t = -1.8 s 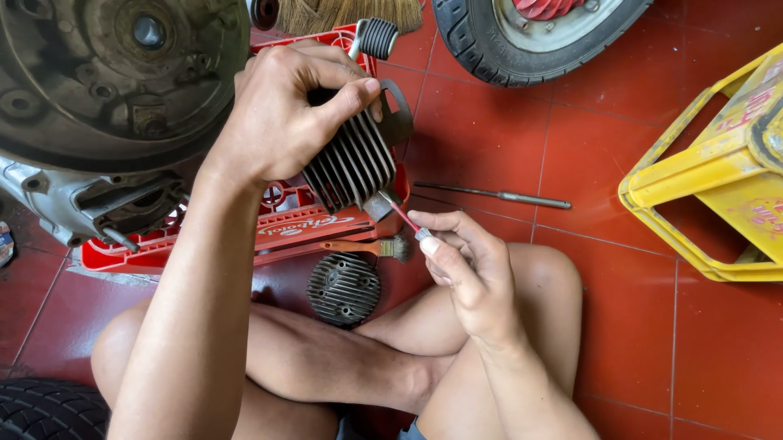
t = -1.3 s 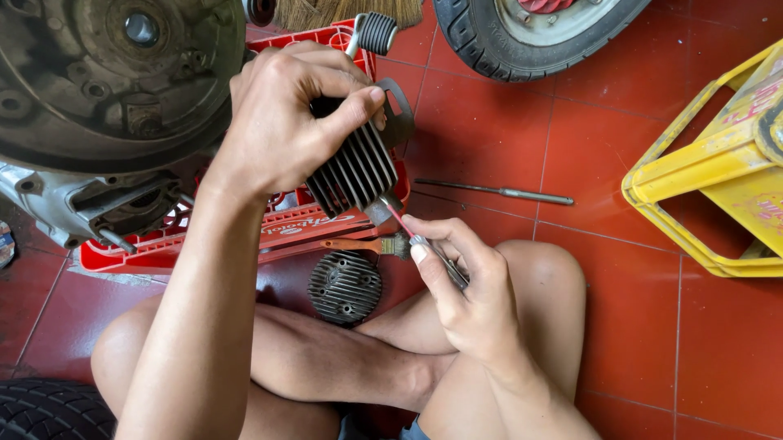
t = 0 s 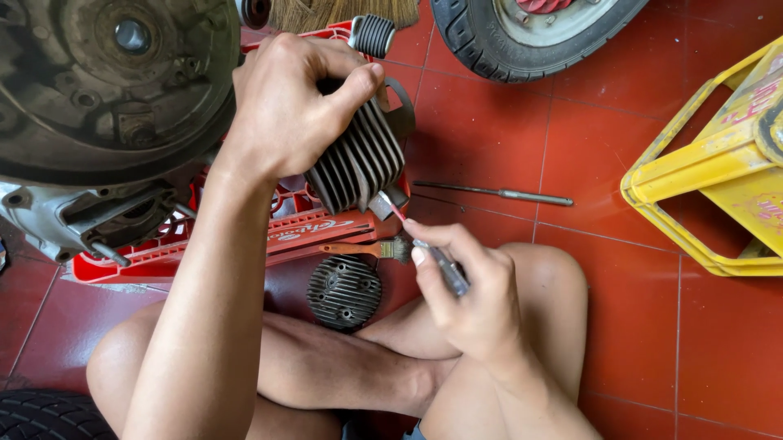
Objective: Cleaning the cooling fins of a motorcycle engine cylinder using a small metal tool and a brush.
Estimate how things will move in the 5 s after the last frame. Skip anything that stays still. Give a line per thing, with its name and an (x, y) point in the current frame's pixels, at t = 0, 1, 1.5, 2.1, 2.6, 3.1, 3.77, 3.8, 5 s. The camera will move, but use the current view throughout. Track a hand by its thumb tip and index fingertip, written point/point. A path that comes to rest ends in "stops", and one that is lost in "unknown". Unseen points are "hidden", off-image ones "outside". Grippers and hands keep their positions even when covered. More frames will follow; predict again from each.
small screwdriver with red shaft and clear handle: (425, 246) (426, 250) (415, 249) (417, 232) (441, 241) (431, 235) (431, 215) stops
left hand: (374, 67)/(388, 105) (360, 60)/(380, 102) (369, 57)/(383, 100) (375, 66)/(384, 100) (370, 54)/(382, 99) (369, 56)/(384, 100) (371, 57)/(383, 94) (369, 56)/(384, 93) (368, 65)/(388, 95)
right hand: (423, 253)/(411, 230) (424, 257)/(416, 232) (414, 253)/(404, 233) (424, 237)/(407, 221) (438, 248)/(433, 224) (430, 243)/(421, 219) (423, 211)/(407, 202) (420, 210)/(403, 201) (442, 222)/(427, 208)

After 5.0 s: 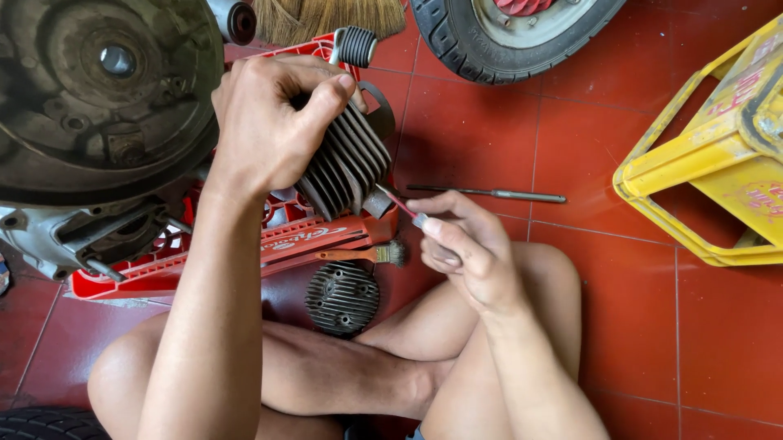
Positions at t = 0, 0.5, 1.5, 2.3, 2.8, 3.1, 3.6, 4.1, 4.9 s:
finned engine cylinder: (345, 159) (371, 157) (359, 173) (319, 160) (323, 154) (329, 121) (308, 146) (314, 151) (317, 157)
small screwdriver with red shaft and clear handle: (416, 218) (468, 175) hidden (517, 175) (515, 170) (515, 165) (522, 164) hidden hidden
orange-handled paintbrush: (362, 254) (362, 254) (367, 253) (508, 161) (503, 159) (506, 150) (512, 153) (447, 108) (466, 124)
left hand: (344, 78)/(368, 104) (366, 65)/(351, 95) (351, 90)/(334, 96) (335, 201)/(268, 88) (340, 189)/(268, 111) (340, 183)/(304, 55) (309, 188)/(278, 61) (344, 197)/(297, 81) (348, 201)/(298, 90)
right hand: (429, 225)/(414, 212) (464, 188)/(465, 173) (387, 262)/(377, 245) (486, 162)/(481, 149) (481, 159)/(478, 150) (483, 152)/(478, 143) (489, 154)/(483, 146) (421, 123)/(420, 114) (432, 124)/(425, 117)

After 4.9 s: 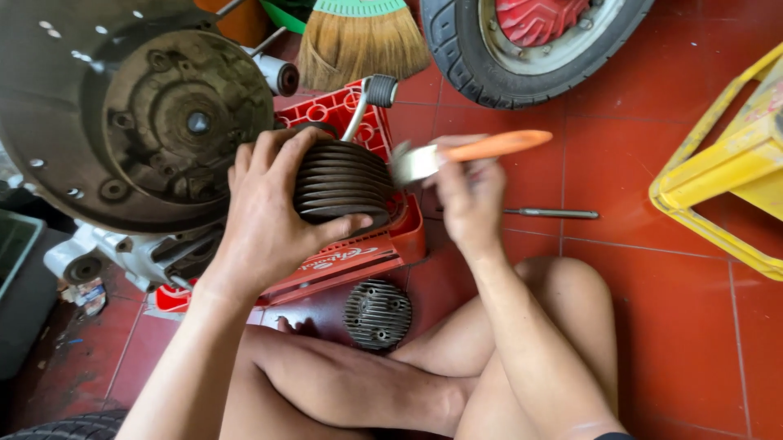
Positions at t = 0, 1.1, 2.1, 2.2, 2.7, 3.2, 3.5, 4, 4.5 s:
finned engine cylinder: (343, 186) (340, 179) (336, 185) (336, 187) (331, 183) (310, 204) (318, 190) (333, 180) (332, 178)
small screwdriver with red shaft and clear handle: hidden hidden hidden (488, 193) (502, 187) (513, 182) (518, 179) (488, 212) (461, 240)
orange-handled paintbrush: (467, 152) (488, 185) (448, 168) (407, 187) (375, 203) (418, 185) (420, 166) (432, 156) (369, 236)
left hand: (369, 220)/(327, 134) (369, 204)/(310, 123) (368, 224)/(317, 137) (372, 226)/(317, 136) (368, 223)/(314, 134) (352, 232)/(289, 164) (352, 234)/(297, 153) (337, 215)/(289, 141) (338, 215)/(306, 144)
right hand: (441, 152)/(436, 147) (483, 169)/(480, 165) (464, 157)/(459, 146) (447, 167)/(441, 150) (440, 173)/(434, 166) (488, 171)/(486, 159) (488, 163)/(489, 152) (470, 174)/(465, 171) (438, 257)/(430, 237)

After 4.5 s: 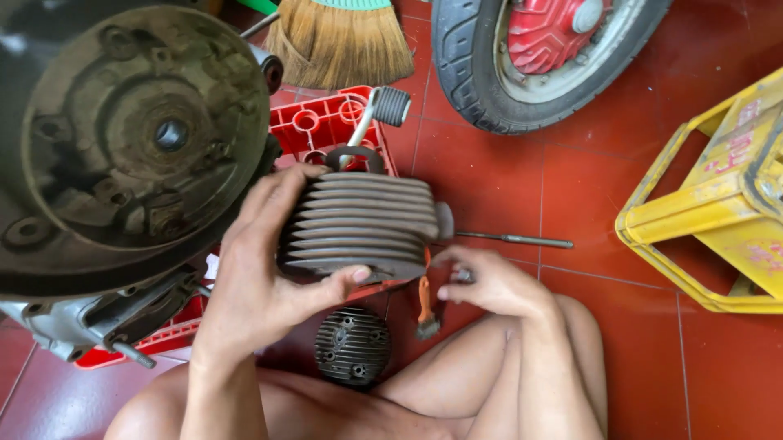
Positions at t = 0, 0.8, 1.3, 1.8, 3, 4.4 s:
small screwdriver with red shaft and clear handle: (462, 275) (535, 229) (462, 349) (469, 348) (449, 333) (452, 349)
left hand: (368, 274)/(325, 177) (406, 279)/(353, 228) (359, 271)/(379, 214) (342, 255)/(366, 205) (326, 242)/(356, 202) (310, 245)/(348, 205)
right hand: (438, 294)/(428, 269) (516, 245)/(521, 212) (449, 351)/(478, 343) (457, 348)/(482, 345) (427, 315)/(462, 326) (448, 340)/(464, 349)

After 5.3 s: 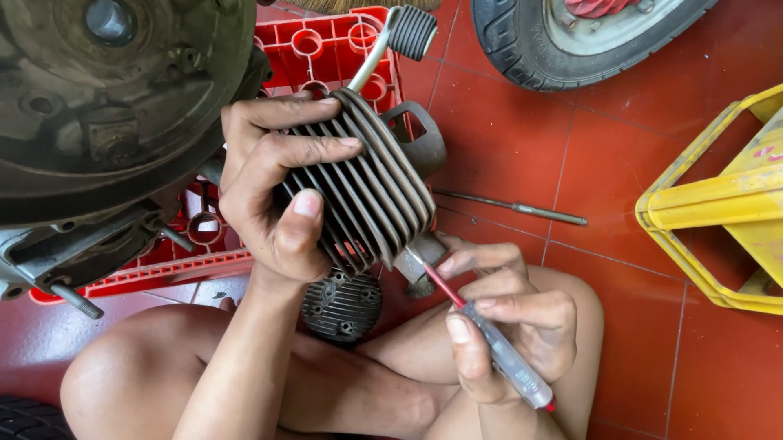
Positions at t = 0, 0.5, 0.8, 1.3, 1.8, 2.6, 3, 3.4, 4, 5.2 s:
small screwdriver with red shaft and clear handle: (482, 329) (476, 331) (480, 327) (477, 326) (487, 268) (469, 339) (479, 336) (500, 278) (481, 331) (493, 316)
right hand: (464, 321)/(495, 313) (447, 328)/(481, 321) (449, 320)/(476, 318) (447, 311)/(468, 308) (482, 264)/(481, 264) (445, 327)/(460, 321) (444, 318)/(465, 315) (483, 273)/(486, 270) (453, 318)/(467, 306) (472, 301)/(482, 301)

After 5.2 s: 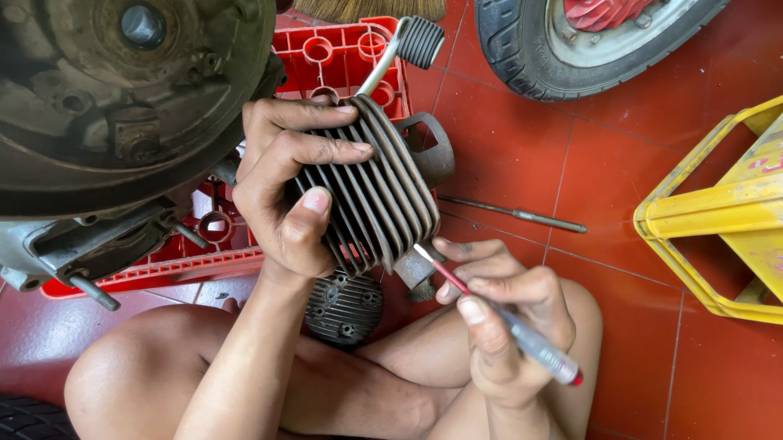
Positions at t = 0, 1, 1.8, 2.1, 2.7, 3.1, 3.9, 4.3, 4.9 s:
small screwdriver with red shaft and clear handle: (497, 314) (502, 309) (496, 322) (494, 317) (490, 307) (499, 319) (507, 265) (478, 249) (505, 335)
right hand: (476, 300)/(486, 300) (477, 297)/(490, 292) (471, 308)/(480, 299) (469, 301)/(480, 296) (456, 285)/(471, 283) (476, 302)/(487, 300) (491, 259)/(494, 259) (481, 240)/(480, 237) (472, 320)/(497, 310)

